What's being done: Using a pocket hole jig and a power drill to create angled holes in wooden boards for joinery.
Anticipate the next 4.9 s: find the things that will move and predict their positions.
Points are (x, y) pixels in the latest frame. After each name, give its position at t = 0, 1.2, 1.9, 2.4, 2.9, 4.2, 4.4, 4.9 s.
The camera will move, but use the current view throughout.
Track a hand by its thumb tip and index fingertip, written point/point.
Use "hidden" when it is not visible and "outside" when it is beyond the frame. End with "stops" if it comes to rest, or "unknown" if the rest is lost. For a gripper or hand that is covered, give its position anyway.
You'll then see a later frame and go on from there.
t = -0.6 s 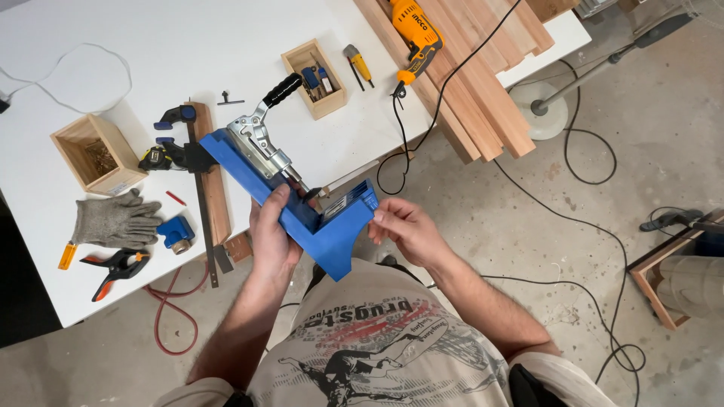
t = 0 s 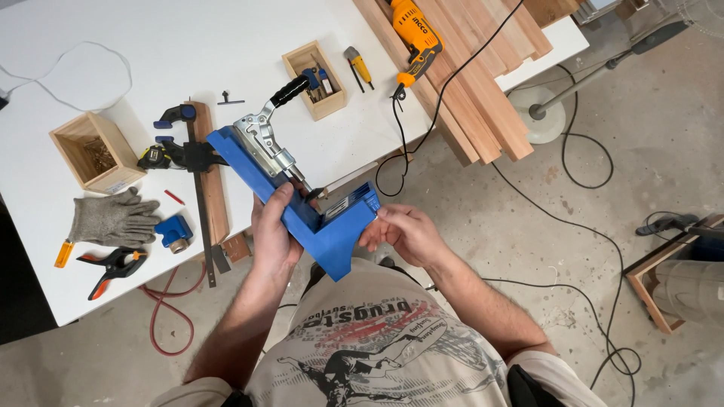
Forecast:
blue pocket hole jig with toggle clamp: (293, 197) (302, 220) (306, 230) (291, 217) (292, 211) (306, 231) stops
left hand: (292, 187)/(285, 179) (304, 205)/(299, 200) (308, 215)/(303, 208) (289, 207)/(282, 204) (291, 202)/(282, 196) (308, 218)/(305, 217) stops
right hand: (377, 212)/(375, 227) (373, 244)/(364, 224) (372, 260)/(363, 244) (374, 229)/(358, 251) (371, 235)/(364, 240) (374, 258)/(367, 242) (370, 256)/(356, 241) (376, 261)/(373, 241)

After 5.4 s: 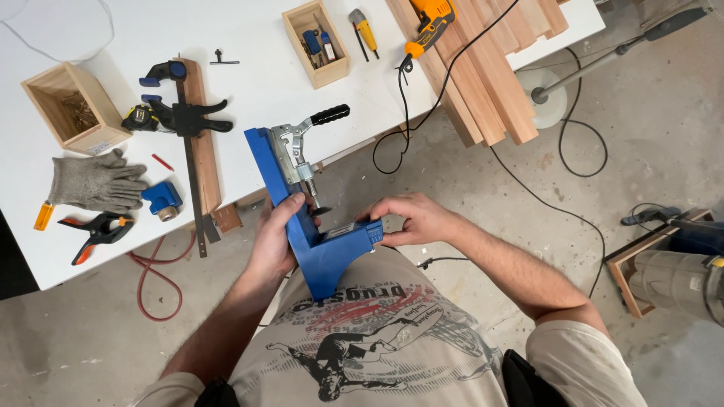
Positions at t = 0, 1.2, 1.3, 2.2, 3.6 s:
blue pocket hole jig with toggle clamp: (302, 209) (282, 202) (288, 203) (306, 176) (295, 82)
left hand: (303, 195)/(302, 194) (277, 197)/(276, 190) (285, 195)/(283, 190) (299, 168)/(292, 166) (292, 67)/(272, 63)
right hand: (374, 241)/(373, 221) (371, 192)/(364, 210) (386, 184)/(366, 218) (386, 168)/(379, 185) (367, 82)/(379, 90)

